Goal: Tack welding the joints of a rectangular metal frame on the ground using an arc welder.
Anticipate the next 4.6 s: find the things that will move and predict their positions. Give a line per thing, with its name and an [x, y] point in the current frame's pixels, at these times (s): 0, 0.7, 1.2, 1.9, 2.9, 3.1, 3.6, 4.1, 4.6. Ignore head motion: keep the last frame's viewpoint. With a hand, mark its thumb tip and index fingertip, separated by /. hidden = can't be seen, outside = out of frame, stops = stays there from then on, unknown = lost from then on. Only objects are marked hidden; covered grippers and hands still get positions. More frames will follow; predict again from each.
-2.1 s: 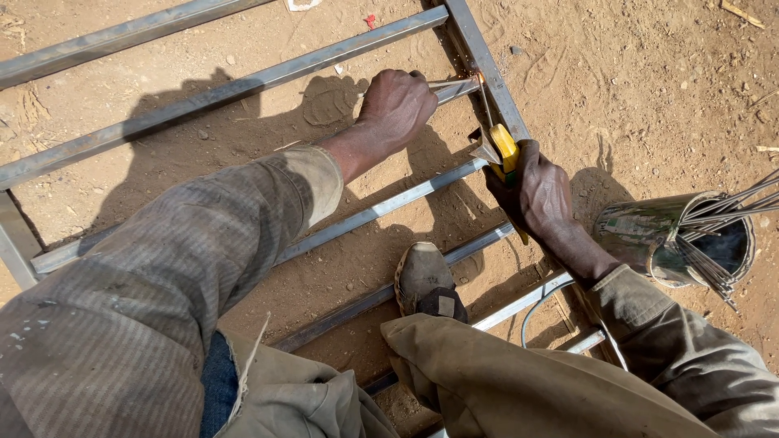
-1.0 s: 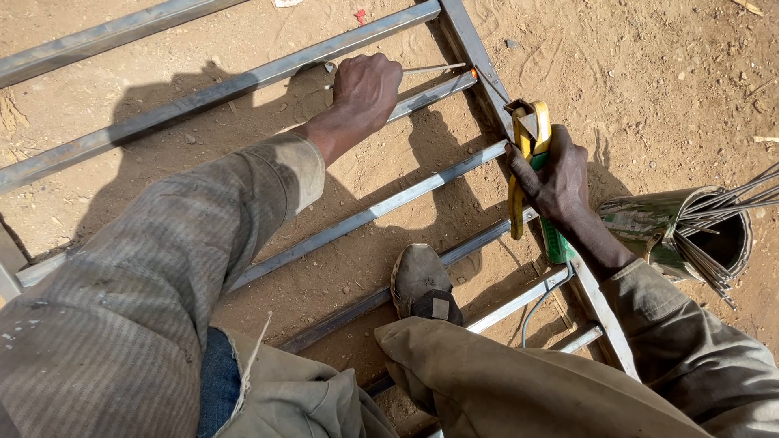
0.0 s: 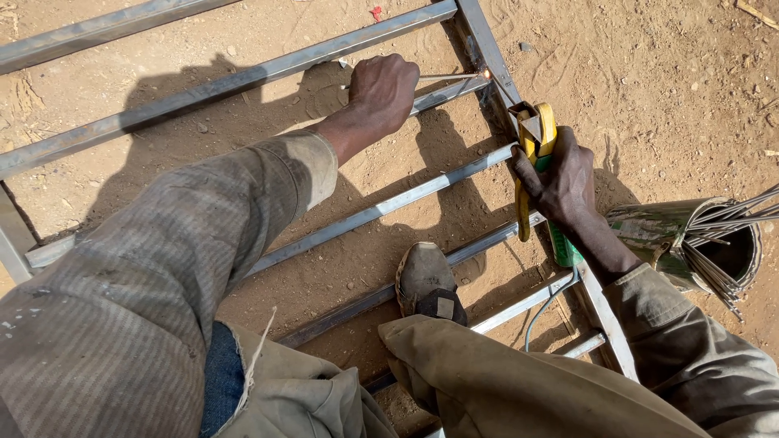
yellow and green electrode holder: [539, 158] [539, 156] [540, 156] [541, 160] [540, 167] [538, 166] [534, 167] [505, 106] [477, 68]
thin welding filler rod: [428, 77] [431, 77] [430, 74] [422, 75] [423, 72] [424, 72] [416, 70] [379, 18] [346, 7]
left hand: [391, 79]/[396, 95] [390, 80]/[397, 96] [387, 83]/[395, 97] [382, 79]/[389, 95] [386, 75]/[392, 93] [385, 78]/[392, 94] [379, 78]/[383, 92] [343, 46]/[358, 39] [328, 50]/[337, 42]
right hand: [516, 153]/[549, 152] [516, 151]/[548, 150] [516, 148]/[550, 151] [518, 152]/[548, 153] [515, 160]/[549, 159] [514, 159]/[547, 159] [510, 161]/[544, 158] [479, 103]/[515, 87] [456, 70]/[487, 56]

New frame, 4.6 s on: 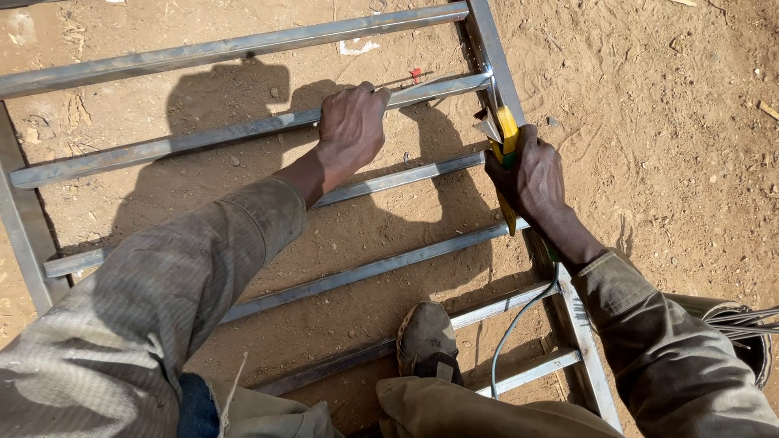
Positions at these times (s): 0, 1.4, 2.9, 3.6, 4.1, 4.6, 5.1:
yellow and green electrode holder: [508, 155] [489, 110] [474, 115] [470, 135] [466, 130] stops
thin welding filler rod: [392, 83] [396, 15] [416, 56] [422, 57] stops
left hand: [369, 118]/[377, 111] [354, 35]/[366, 24] [356, 69]/[378, 58] [364, 67]/[386, 60] [366, 66]/[389, 59] [370, 66]/[391, 59] [373, 65]/[394, 58]
right hand: [487, 153]/[519, 146] [463, 103]/[496, 106] [481, 129]/[483, 124] [469, 152]/[480, 154] [474, 143]/[480, 143] [475, 142]/[486, 137] [467, 145]/[483, 137]

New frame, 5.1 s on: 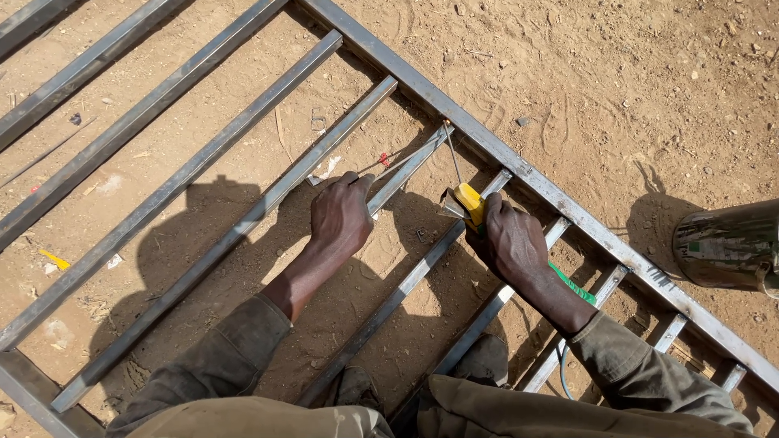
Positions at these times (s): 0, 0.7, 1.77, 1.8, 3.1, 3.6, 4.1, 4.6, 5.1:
yellow and green electrode holder: [475, 214] [477, 212] [527, 217] [539, 216] [488, 208] [487, 208] [483, 206] [490, 212] [483, 215]
right hand: [484, 225]/[493, 208] [472, 229]/[495, 209] [513, 184]/[515, 191] [530, 177]/[523, 187] [485, 220]/[504, 206] [476, 228]/[503, 211] [486, 218]/[500, 207] [477, 230]/[506, 216] [477, 233]/[503, 219]

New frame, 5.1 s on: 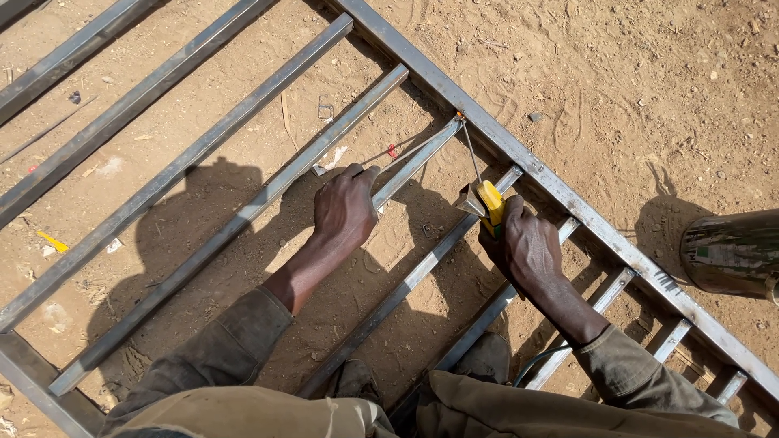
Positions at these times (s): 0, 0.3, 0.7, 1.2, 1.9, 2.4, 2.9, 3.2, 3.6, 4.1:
right hand: [486, 231]/[513, 218] [488, 227]/[511, 217] [493, 224]/[509, 225] [489, 232]/[511, 221] [496, 224]/[514, 212] [493, 230]/[510, 218] [485, 231]/[511, 215] [486, 229]/[510, 212] [489, 223]/[510, 210] [479, 221]/[507, 203]

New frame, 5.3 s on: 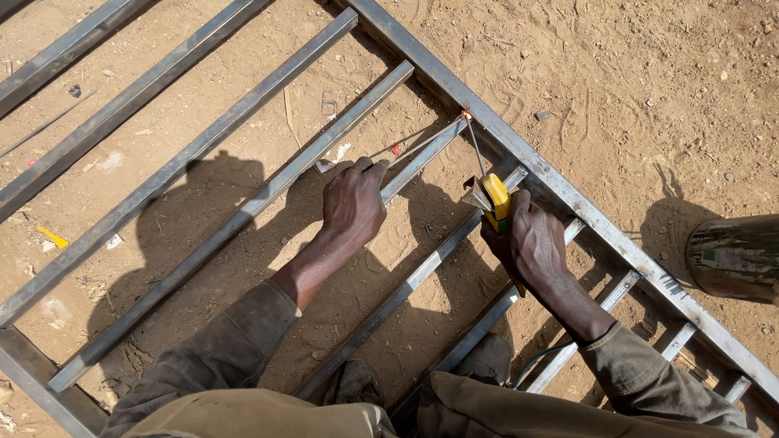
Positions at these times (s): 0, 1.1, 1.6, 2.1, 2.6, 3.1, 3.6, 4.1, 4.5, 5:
right hand: [488, 229]/[514, 212] [488, 232]/[517, 217] [495, 227]/[516, 216] [499, 218]/[513, 213] [503, 212]/[515, 215] [498, 212]/[514, 216] [510, 203]/[513, 208] [494, 205]/[514, 206] [502, 203]/[510, 205] [501, 213]/[519, 216]

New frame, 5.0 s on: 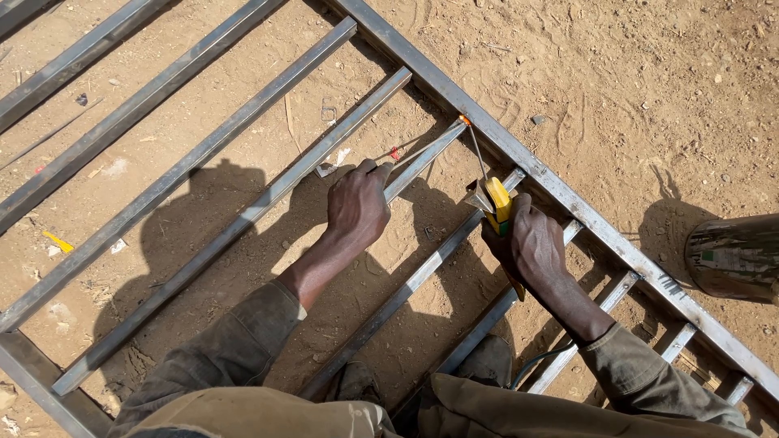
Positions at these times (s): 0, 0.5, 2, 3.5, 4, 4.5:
yellow and green electrode holder: [500, 211] [501, 208] [505, 207] [499, 202] [498, 201] [450, 168]
thin welding filler rod: [416, 153] [418, 151] [406, 139] [409, 140] [411, 148] [344, 117]
left hand: [376, 190]/[390, 170] [377, 191]/[391, 171] [371, 183]/[382, 164] [373, 183]/[387, 167] [370, 185]/[382, 165] [323, 177]/[329, 151]
right hand: [498, 214]/[515, 216] [491, 223]/[516, 215] [487, 214]/[516, 213] [481, 213]/[514, 207] [489, 210]/[511, 205] [431, 176]/[459, 159]

